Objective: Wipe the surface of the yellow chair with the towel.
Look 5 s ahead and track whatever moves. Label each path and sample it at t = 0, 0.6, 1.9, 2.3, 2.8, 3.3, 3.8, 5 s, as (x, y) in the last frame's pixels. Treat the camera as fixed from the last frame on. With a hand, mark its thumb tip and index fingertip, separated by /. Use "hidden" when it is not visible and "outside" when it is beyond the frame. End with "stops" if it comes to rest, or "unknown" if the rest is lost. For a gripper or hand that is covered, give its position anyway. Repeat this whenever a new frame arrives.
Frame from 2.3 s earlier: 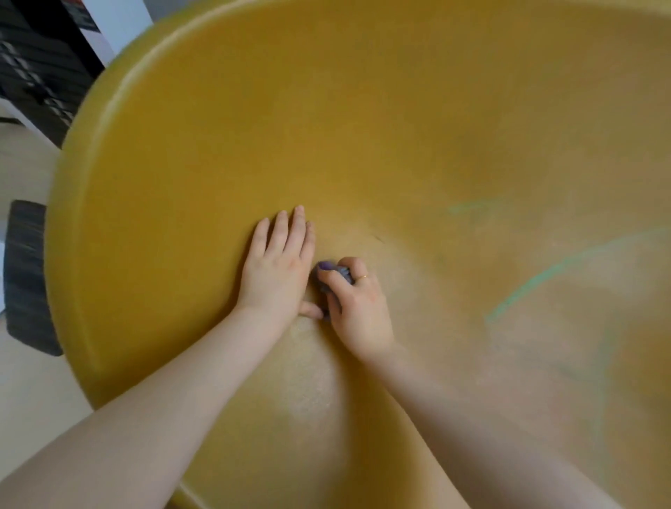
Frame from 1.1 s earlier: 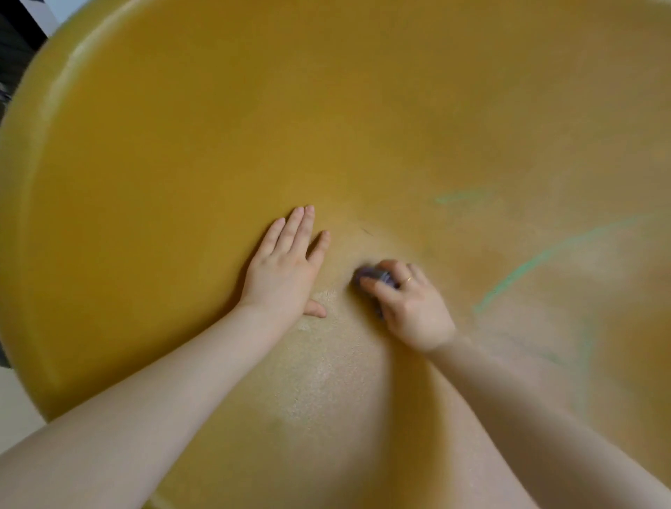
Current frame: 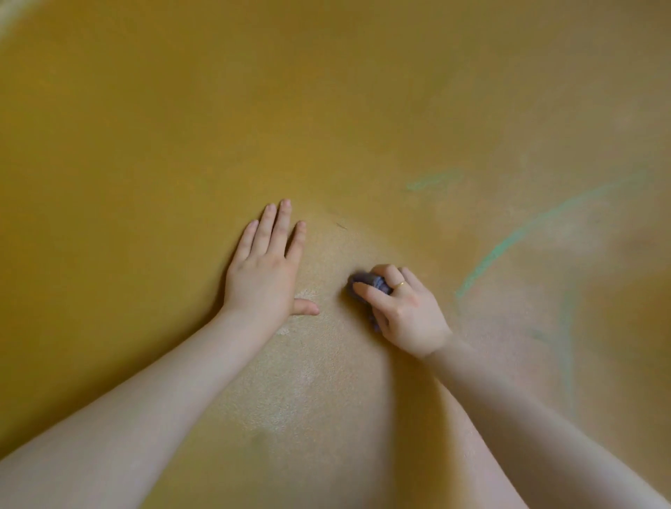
gray-purple towel: (370, 289) (316, 205) (367, 161) outside (415, 141) (392, 209) (471, 67) (530, 92)
left hand: (326, 299)/(305, 206) (281, 202)/(280, 107) (314, 200)/(312, 71) (336, 188)/(360, 67) (345, 204)/(349, 77) (348, 197)/(361, 87) (352, 216)/(361, 116) (369, 218)/(387, 125)
right hand: (378, 297)/(358, 281) (323, 211)/(307, 198) (370, 163)/(354, 152) outside (425, 150)/(412, 141) (399, 217)/(381, 212) (460, 83)/(448, 65) (535, 107)/(516, 86)

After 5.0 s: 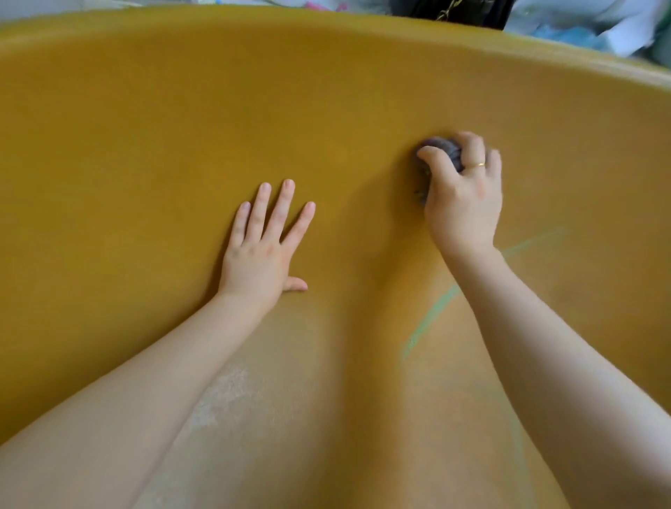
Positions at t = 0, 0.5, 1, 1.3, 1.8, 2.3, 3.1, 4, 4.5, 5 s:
gray-purple towel: (440, 157) (354, 345) (377, 330) (342, 347) (322, 329) (333, 320) (329, 312) (292, 160) (317, 210) (294, 298)
left hand: (306, 282)/(309, 194) (283, 261)/(292, 212) (349, 333)/(351, 284) (326, 332)/(329, 298) (283, 279)/(297, 275) (297, 292)/(304, 283) (342, 330)/(340, 289) (244, 267)/(206, 152) (244, 333)/(228, 212) (248, 331)/(234, 214)
right hand: (447, 171)/(427, 152) (339, 342)/(334, 325) (383, 316)/(330, 287) (352, 335)/(329, 312) (317, 318)/(327, 294) (351, 305)/(341, 292) (318, 315)/(322, 298) (296, 185)/(287, 158) (326, 212)/(319, 195) (295, 316)/(275, 295)

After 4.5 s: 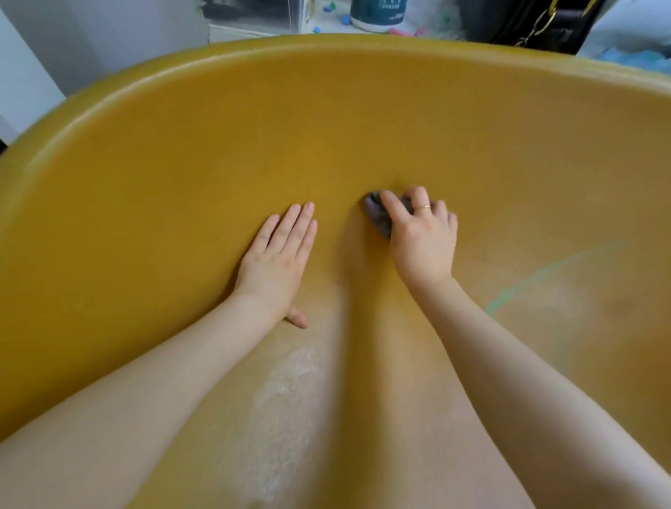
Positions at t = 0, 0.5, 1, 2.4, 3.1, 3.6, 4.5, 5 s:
gray-purple towel: (384, 211) (358, 289) (328, 330) (397, 278) (338, 118) (490, 133) (424, 297) (466, 263)
left hand: (312, 317)/(309, 208) (315, 316)/(314, 210) (318, 314)/(319, 211) (362, 327)/(368, 226) (303, 196)/(300, 104) (373, 261)/(394, 164) (403, 283)/(420, 187) (405, 353)/(401, 266)
right hand: (393, 213)/(387, 197) (358, 305)/(340, 285) (329, 336)/(320, 322) (409, 283)/(395, 274) (345, 130)/(332, 111) (497, 152)/(481, 132) (430, 312)/(414, 304) (478, 277)/(456, 263)

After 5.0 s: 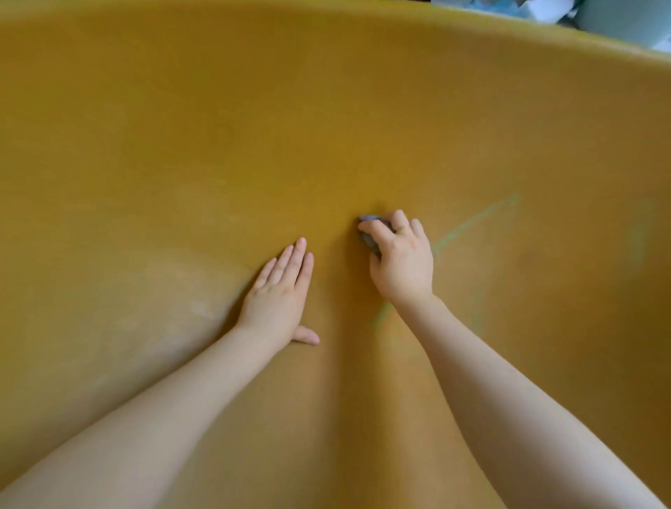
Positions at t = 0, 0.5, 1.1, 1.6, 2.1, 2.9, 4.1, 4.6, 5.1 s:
gray-purple towel: (372, 231) (373, 289) (356, 358) (357, 408) (378, 371) (357, 402) (456, 122) (496, 55) (484, 58)
left hand: (324, 333)/(309, 244) (326, 335)/(310, 245) (327, 329)/(318, 266) (339, 388)/(321, 308) (340, 409)/(326, 324) (347, 428)/(335, 326) (334, 299)/(334, 214) (347, 171)/(385, 48) (354, 166)/(387, 66)
right hand: (384, 244)/(363, 233) (380, 298)/(366, 293) (361, 358)/(346, 358) (375, 419)/(345, 407) (391, 377)/(365, 361) (364, 417)/(349, 396) (461, 139)/(451, 107) (503, 72)/(491, 37) (484, 91)/(474, 45)

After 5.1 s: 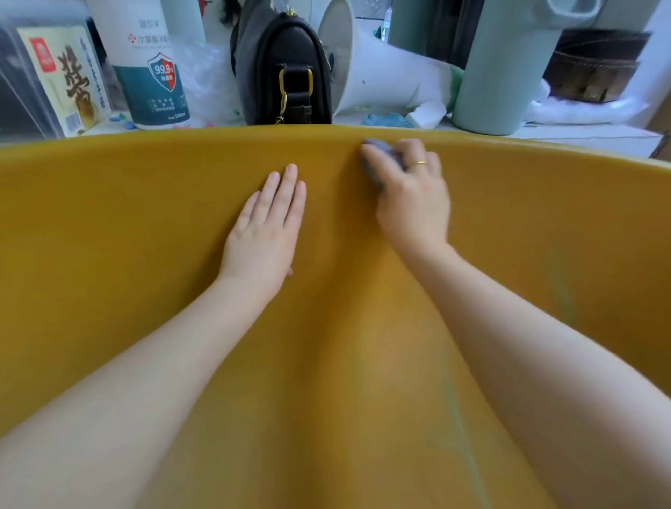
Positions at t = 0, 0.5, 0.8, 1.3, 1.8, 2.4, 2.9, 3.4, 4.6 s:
gray-purple towel: (383, 157) (338, 194) (502, 156) (391, 241) (375, 332) (383, 319) (459, 241) (368, 413) (295, 391)
left hand: (292, 259)/(302, 173) (319, 287)/(317, 189) (325, 302)/(329, 208) (331, 307)/(340, 231) (349, 354)/(350, 261) (350, 351)/(351, 262) (353, 362)/(353, 275) (302, 433)/(286, 338) (296, 495)/(261, 361)
right hand: (391, 182)/(372, 149) (343, 208)/(326, 189) (510, 170)/(498, 133) (405, 255)/(383, 242) (383, 342)/(365, 333) (393, 328)/(375, 313) (463, 262)/(444, 236) (375, 406)/(351, 401) (311, 387)/(297, 381)

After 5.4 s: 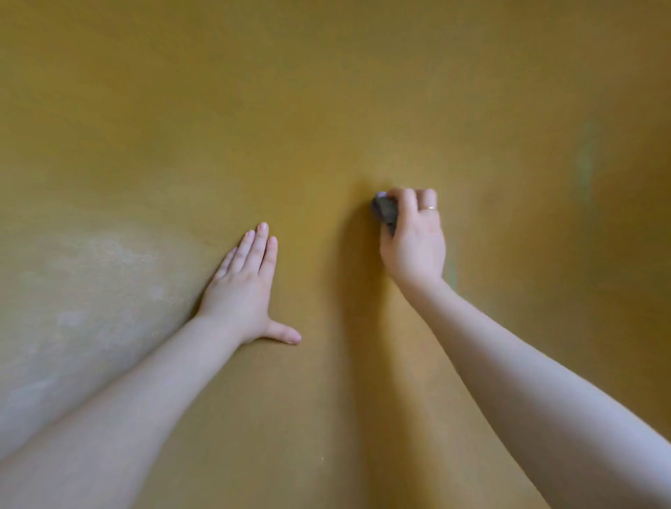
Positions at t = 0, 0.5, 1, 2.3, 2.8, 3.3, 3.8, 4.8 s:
gray-purple towel: (386, 209) (277, 221) (254, 348) outside outside outside (403, 497) (473, 318)
left hand: (309, 334)/(272, 227) (222, 308)/(188, 223) (253, 379)/(217, 271) outside/(360, 411) outside/(361, 409) outside/(365, 403) (392, 480)/(381, 392) (385, 435)/(349, 314)
right hand: (392, 216)/(389, 196) (290, 224)/(275, 204) (266, 350)/(237, 335) outside/(555, 490) outside outside/(465, 480) outside/(395, 488) (498, 331)/(475, 309)

